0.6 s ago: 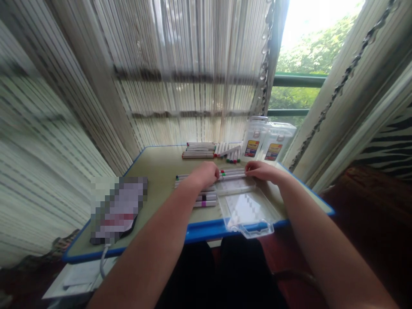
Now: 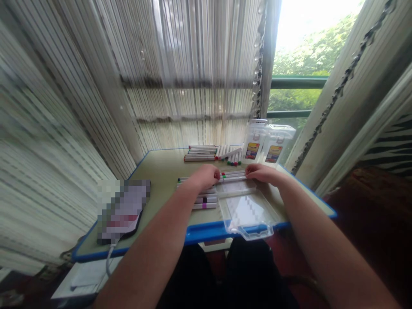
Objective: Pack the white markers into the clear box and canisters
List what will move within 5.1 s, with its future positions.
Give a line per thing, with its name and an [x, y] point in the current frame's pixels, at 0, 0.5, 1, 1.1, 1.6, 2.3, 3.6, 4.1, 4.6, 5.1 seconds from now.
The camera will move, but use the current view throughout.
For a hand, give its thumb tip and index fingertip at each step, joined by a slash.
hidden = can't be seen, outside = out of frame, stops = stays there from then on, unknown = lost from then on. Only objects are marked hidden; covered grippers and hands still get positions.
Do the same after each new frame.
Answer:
white marker with blue cap: hidden hidden hidden hidden hidden hidden hidden [204, 172] [205, 169] [207, 160]
left hand: [217, 182]/[219, 181] [212, 180]/[215, 179] [214, 181]/[216, 179] [214, 181]/[217, 180] [214, 181]/[216, 180] [211, 177]/[214, 176] [208, 169]/[210, 169] [202, 174]/[205, 172] [203, 174]/[206, 170] [202, 162]/[210, 156]
right hand: [247, 177]/[246, 176] [244, 178]/[245, 178] [243, 182]/[242, 179] [243, 181]/[242, 179] [242, 180]/[242, 180] [242, 177]/[240, 177] [240, 169]/[238, 170] [236, 166]/[234, 166] [239, 165]/[238, 167] [239, 166]/[238, 168]

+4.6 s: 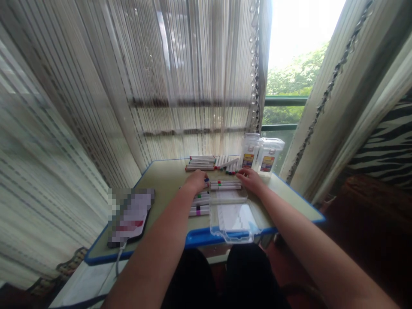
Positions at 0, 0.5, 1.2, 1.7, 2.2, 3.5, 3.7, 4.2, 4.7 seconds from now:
white marker with blue cap: [205, 179] [208, 170] [225, 170] [228, 171] [231, 183] [228, 190] stops
left hand: [204, 183]/[207, 180] [203, 172]/[210, 166] [219, 171]/[216, 168] [218, 170]/[215, 173] [219, 185]/[217, 182] [215, 193]/[216, 191] [215, 193]/[216, 192] [216, 193]/[216, 192] [215, 189]/[216, 189]
right hand: [237, 175]/[236, 176] [237, 175]/[236, 177] [234, 176]/[232, 168] [237, 176]/[236, 173] [243, 186]/[240, 183] [241, 190]/[239, 189] [241, 190]/[239, 189] [240, 191]/[239, 190] [242, 189]/[239, 186]

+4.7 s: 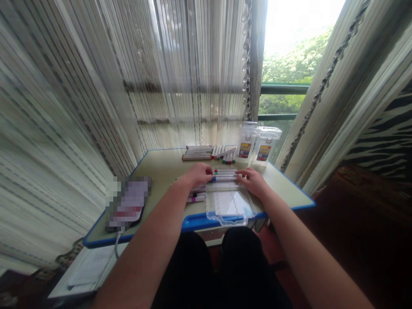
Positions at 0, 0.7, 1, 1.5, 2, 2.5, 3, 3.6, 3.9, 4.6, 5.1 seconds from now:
white marker with dark cap: hidden hidden hidden hidden hidden hidden [197, 171] [214, 163] [223, 167] [226, 181] [226, 181]
left hand: [211, 177]/[212, 177] [205, 172]/[212, 169] [203, 167]/[210, 162] [197, 173]/[196, 175] [198, 175]/[199, 173] [202, 174]/[201, 173] [201, 171]/[200, 171] [207, 157]/[203, 152] [215, 164]/[211, 161] [214, 181]/[213, 177] [214, 183]/[214, 179]

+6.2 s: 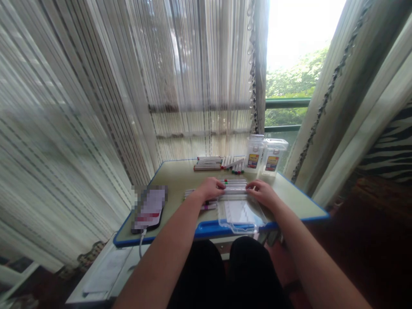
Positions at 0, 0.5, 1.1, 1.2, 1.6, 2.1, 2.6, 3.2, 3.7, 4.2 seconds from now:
left hand: [224, 193]/[225, 189] [224, 192]/[225, 190] [222, 191]/[225, 191] [223, 191]/[225, 191] [223, 191]/[225, 190] [223, 192]/[225, 191] [223, 181]/[221, 182] [213, 185]/[219, 183] [217, 184]/[221, 183] [212, 183]/[218, 176]
right hand: [247, 190]/[245, 190] [247, 190]/[246, 190] [248, 189]/[246, 190] [248, 189]/[246, 190] [247, 189]/[246, 191] [247, 190]/[246, 191] [248, 189]/[246, 189] [253, 188]/[248, 188] [252, 188]/[247, 186] [248, 187]/[245, 178]

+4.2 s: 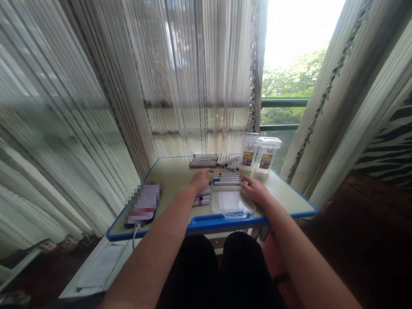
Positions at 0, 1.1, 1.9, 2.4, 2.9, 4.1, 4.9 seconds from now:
white marker with pink tip: hidden [209, 173] [219, 171] [229, 178] [231, 179] stops
left hand: [207, 180]/[213, 173] [210, 172]/[213, 168] [217, 176]/[220, 169] [221, 182]/[227, 175] [224, 182]/[228, 178] [219, 180]/[221, 178] [222, 177]/[223, 177]
right hand: [242, 184]/[239, 175] [243, 186]/[239, 181] [243, 186]/[240, 182] [239, 181]/[240, 176] [237, 181]/[236, 180] [241, 178]/[240, 175] [244, 175]/[243, 184]

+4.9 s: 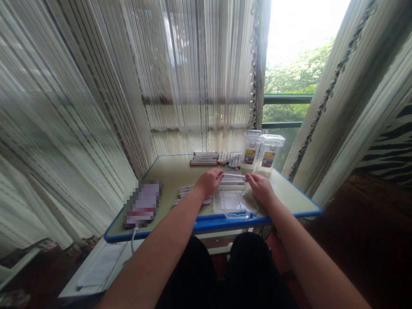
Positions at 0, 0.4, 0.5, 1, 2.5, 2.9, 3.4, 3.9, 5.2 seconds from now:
white marker with pink tip: [234, 175] [234, 176] [234, 176] [234, 177] [231, 186] stops
left hand: [224, 175]/[225, 175] [224, 175]/[223, 180] [224, 175]/[223, 179] [224, 177]/[224, 177] [219, 184]/[222, 185] [220, 185]/[223, 186] [220, 185]/[223, 186] [213, 180]/[215, 177] [212, 173]/[214, 173]
right hand: [247, 174]/[245, 183] [248, 173]/[249, 187] [248, 173]/[248, 185] [246, 175]/[245, 181] [243, 182]/[241, 183] stops

